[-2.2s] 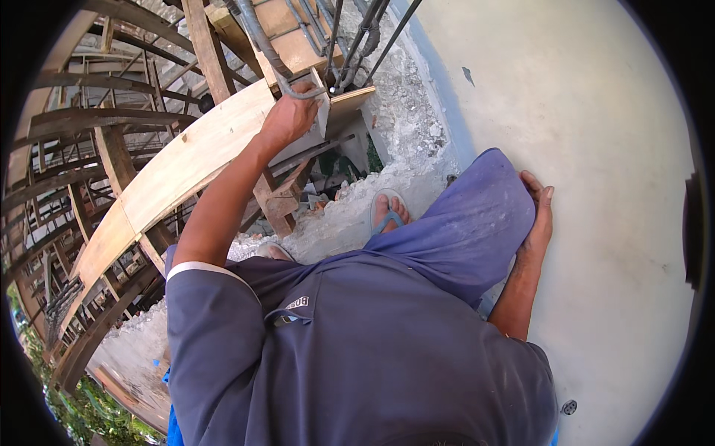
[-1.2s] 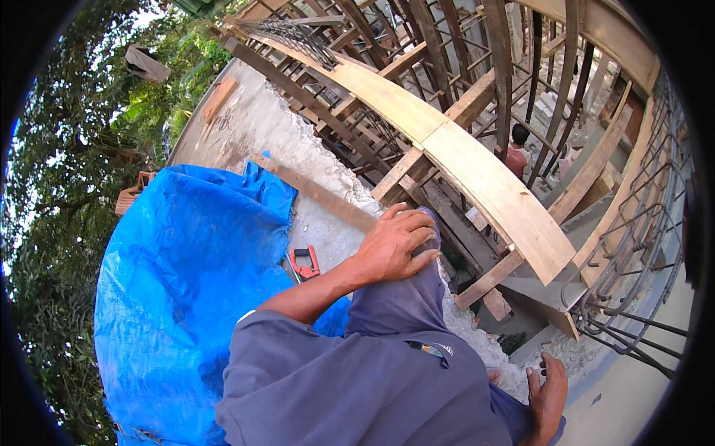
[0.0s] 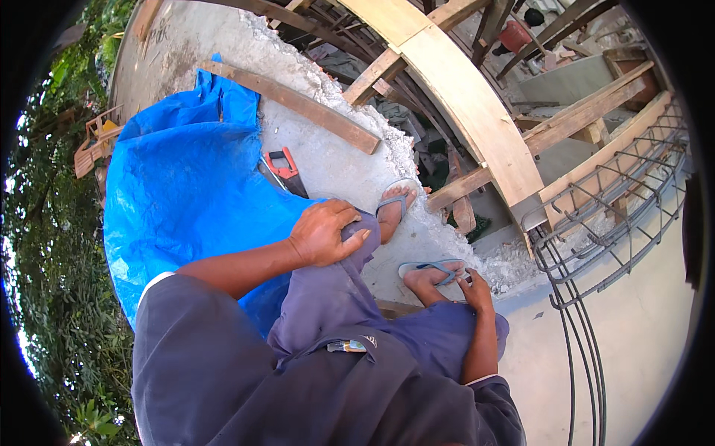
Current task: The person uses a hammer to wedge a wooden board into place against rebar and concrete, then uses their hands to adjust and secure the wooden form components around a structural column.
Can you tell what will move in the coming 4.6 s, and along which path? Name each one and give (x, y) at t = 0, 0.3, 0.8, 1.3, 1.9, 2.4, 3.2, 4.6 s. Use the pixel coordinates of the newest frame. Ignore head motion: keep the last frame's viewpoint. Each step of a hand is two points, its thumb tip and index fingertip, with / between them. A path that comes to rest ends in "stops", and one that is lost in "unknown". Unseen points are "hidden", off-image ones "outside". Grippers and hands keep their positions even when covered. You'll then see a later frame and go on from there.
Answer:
left hand: (362, 236)/(356, 219) (358, 266)/(349, 254) (271, 282)/(269, 268) (137, 265)/(126, 265) (138, 258)/(141, 258) (146, 266)/(152, 267) (106, 188)/(115, 195) (111, 57)/(116, 57)
right hand: (458, 283)/(466, 272) (419, 308)/(428, 296) (429, 365)/(453, 351) (372, 280)/(410, 257) (388, 162)/(414, 162) (131, 1)/outside outside unknown

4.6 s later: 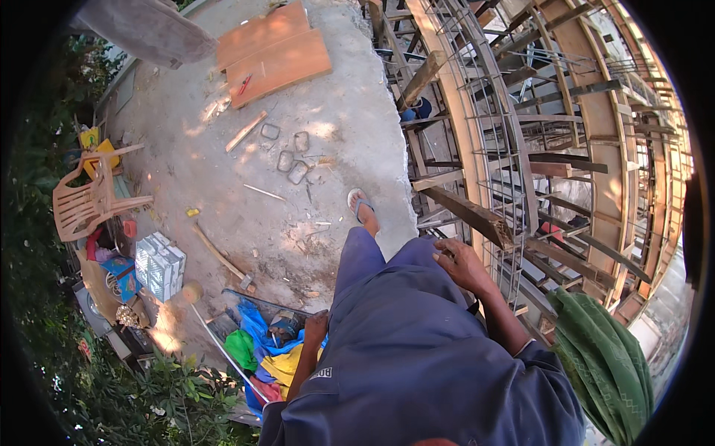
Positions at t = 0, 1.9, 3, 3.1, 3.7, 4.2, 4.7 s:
left hand: (326, 317)/(326, 312) (255, 41)/(250, 56) outside/(245, 4) outside/(245, 4) (248, 6)/(258, 8) (236, 12)/(241, 13) outside/(250, 1)
right hand: (436, 258)/(437, 245) outside (264, 23)/(268, 28) (260, 23)/(263, 28) (250, 6)/(256, 8) outside outside/(253, 2)

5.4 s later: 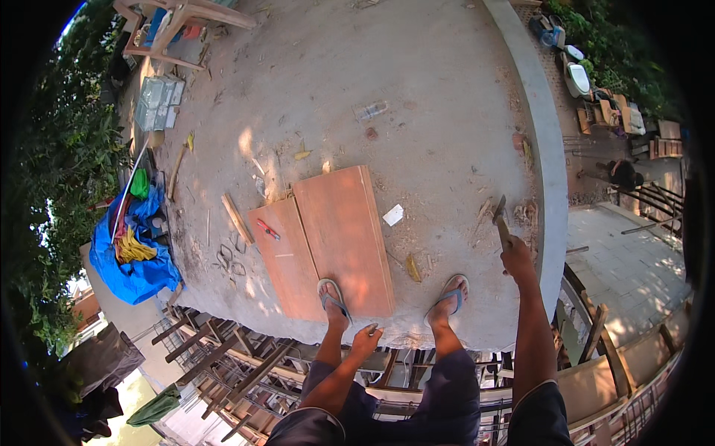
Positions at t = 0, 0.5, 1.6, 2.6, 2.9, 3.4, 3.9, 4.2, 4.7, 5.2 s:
hatchet with wooden handle: (504, 231) (490, 217) (501, 224) (503, 223) (505, 223) (508, 225) (492, 219) (489, 217) (501, 234) (474, 343)
plain reddish plywood panel: (346, 240) (346, 240) (398, 237) (398, 226) stops
left hand: (382, 329)/(376, 324) (330, 239)/(320, 236) (384, 210)/(381, 206) (303, 169)/(302, 169) (283, 157)/(284, 155) (281, 153)/(281, 155) (283, 159)/(279, 167) (283, 182)/(279, 187) (300, 284)/(300, 275) (348, 308)/(349, 296)
right hand: (505, 252)/(506, 238) (498, 232)/(501, 229) (508, 237)/(510, 236) (512, 241)/(512, 240) (515, 241)/(515, 240) (516, 241)/(516, 240) (499, 242)/(499, 239) (494, 242)/(498, 243) (488, 257)/(497, 239) (452, 354)/(462, 344)

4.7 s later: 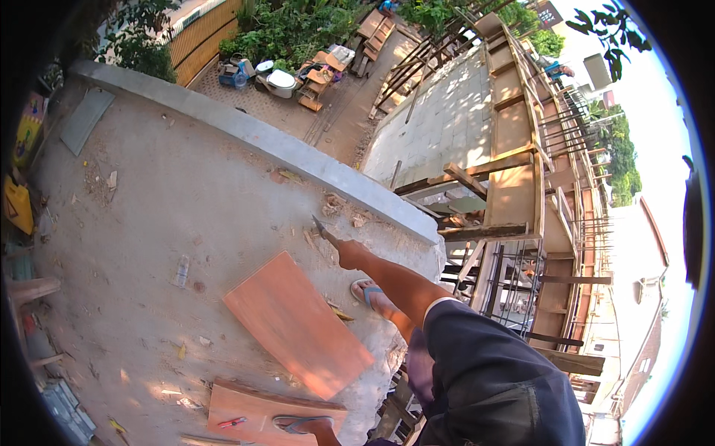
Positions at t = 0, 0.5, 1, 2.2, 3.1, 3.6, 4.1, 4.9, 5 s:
hatchet with wooden handle: (331, 237) (390, 297) (419, 324) (487, 297) (475, 263) (430, 197) (374, 145) (267, 67) (256, 76)
left hand: (300, 423)/(291, 420) (336, 391)/(327, 387) outside (384, 419)/(365, 421) (346, 370)/(346, 374) (285, 371)/(286, 372) (293, 370)/(294, 368) (190, 346)/(197, 346) (162, 353)/(169, 354)
right hand: (346, 257)/(336, 242) (416, 317)/(411, 306) (465, 342)/(456, 328) (500, 329)/(499, 328) (493, 290)/(492, 292) (457, 230)/(460, 232) (405, 142)/(407, 144) (295, 66)/(304, 74) (287, 73)/(296, 83)

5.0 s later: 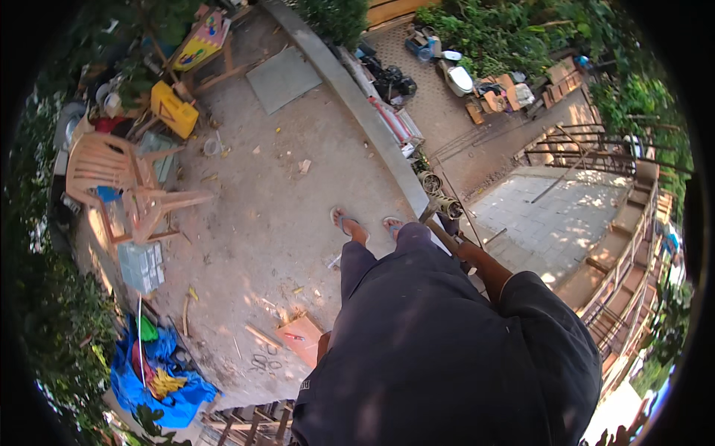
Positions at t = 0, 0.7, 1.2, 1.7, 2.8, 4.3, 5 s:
hatchet with wooden handle: (442, 235) (407, 223) (413, 196) (393, 212) (272, 206) (208, 201) (191, 223)
left hand: (345, 337)/(344, 336) (265, 238)/(267, 239) (274, 179)/(272, 179) (289, 108)/(284, 111) (348, 81)/(347, 77) (336, 271)/(342, 269) (230, 347)/(236, 345)
right hand: (454, 256)/(455, 257) (405, 245)/(409, 250) (411, 222)/(414, 228) (380, 223)/(382, 232) (249, 195)/(248, 197) (217, 188)/(217, 180) (197, 224)/(201, 215)

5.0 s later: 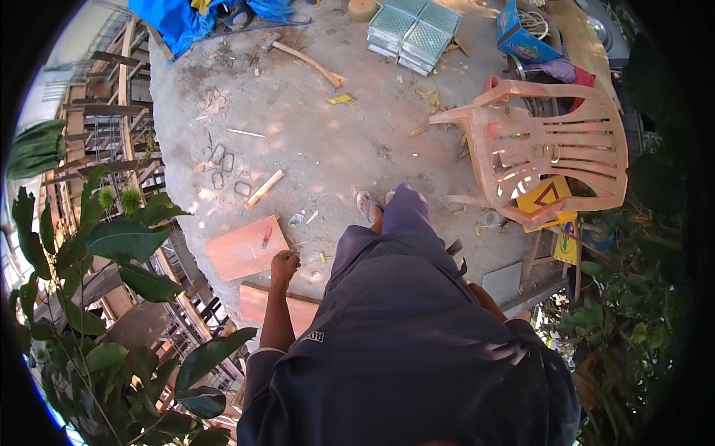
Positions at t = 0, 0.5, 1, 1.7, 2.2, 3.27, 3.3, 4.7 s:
hatchet with wooden handle: (459, 262) (411, 169) (351, 72) (252, 51) (192, 24) (142, 28) (139, 27) hidden
left hand: (296, 253)/(298, 259) (250, 214)/(251, 221) (237, 197)/(239, 201) (137, 132)/(139, 134) (138, 139)/(140, 143) (93, 91)/(94, 95) (93, 92)/(94, 96) (101, 32)/(102, 34)
right hand: (459, 293)/(461, 294) (420, 190)/(423, 197) (362, 89)/(366, 91) (256, 57)/(264, 58) (193, 29)/(197, 28) (140, 32)/(147, 26) (137, 31)/(144, 25) unknown

